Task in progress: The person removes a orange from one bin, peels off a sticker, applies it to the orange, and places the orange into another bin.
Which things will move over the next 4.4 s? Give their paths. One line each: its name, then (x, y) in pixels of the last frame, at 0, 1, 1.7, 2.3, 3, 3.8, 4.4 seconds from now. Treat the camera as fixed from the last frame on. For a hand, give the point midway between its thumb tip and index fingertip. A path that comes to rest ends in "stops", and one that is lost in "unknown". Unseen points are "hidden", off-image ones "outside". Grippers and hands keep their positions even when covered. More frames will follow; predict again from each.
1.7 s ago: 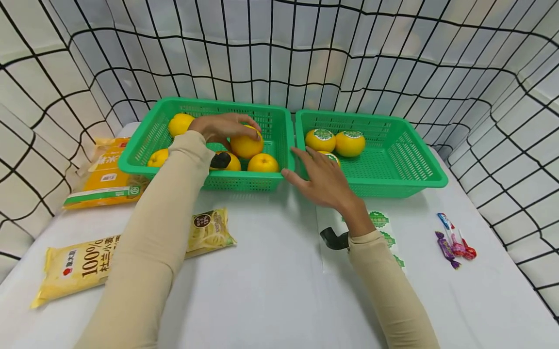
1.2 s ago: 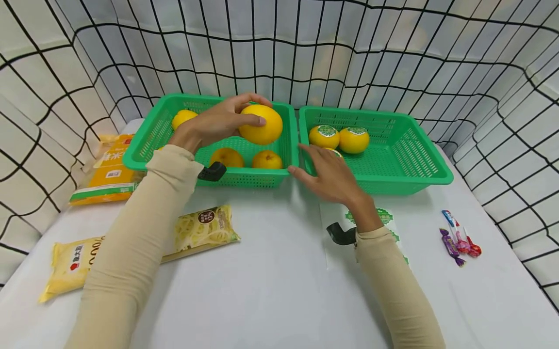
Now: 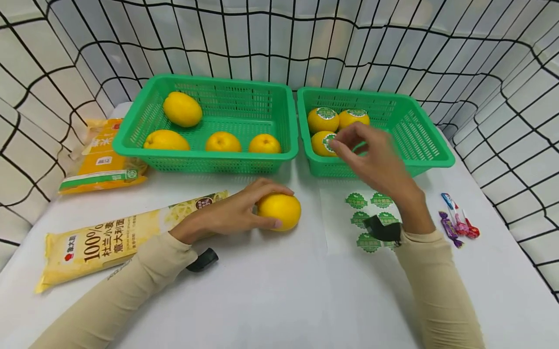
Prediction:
round green and white sticker: (356, 201) (359, 198) (291, 215) (283, 215) (283, 213) stops
left hand: (276, 209) (269, 211) (264, 207) (260, 207) (261, 206) (259, 200) (260, 201)
right hand: (321, 148) (351, 195) (285, 208) (277, 209) (277, 207) (269, 213) (278, 210)

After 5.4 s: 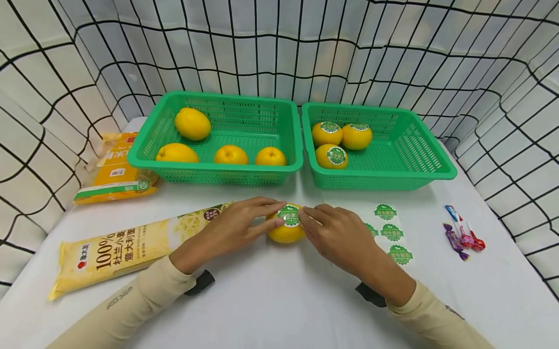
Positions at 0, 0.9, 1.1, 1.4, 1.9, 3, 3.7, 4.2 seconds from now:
right hand: (291, 220) (287, 224) (286, 223) (283, 220) (282, 221) (285, 216) (277, 224) (278, 225)

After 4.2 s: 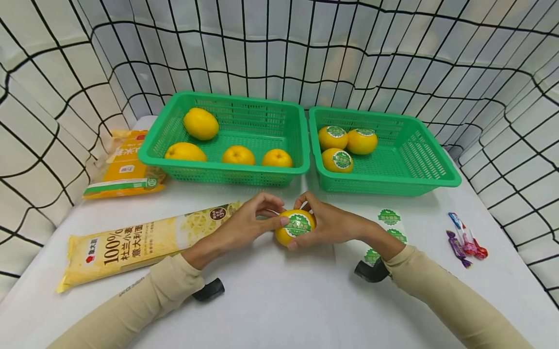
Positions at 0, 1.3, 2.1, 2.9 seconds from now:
orange: (295, 228) (387, 145) (369, 160) (366, 160)
round green and white sticker: (298, 226) (390, 140) (366, 154) (366, 155)
left hand: (274, 212) (323, 156) stops
right hand: (283, 226) (371, 142) (352, 154) (352, 151)

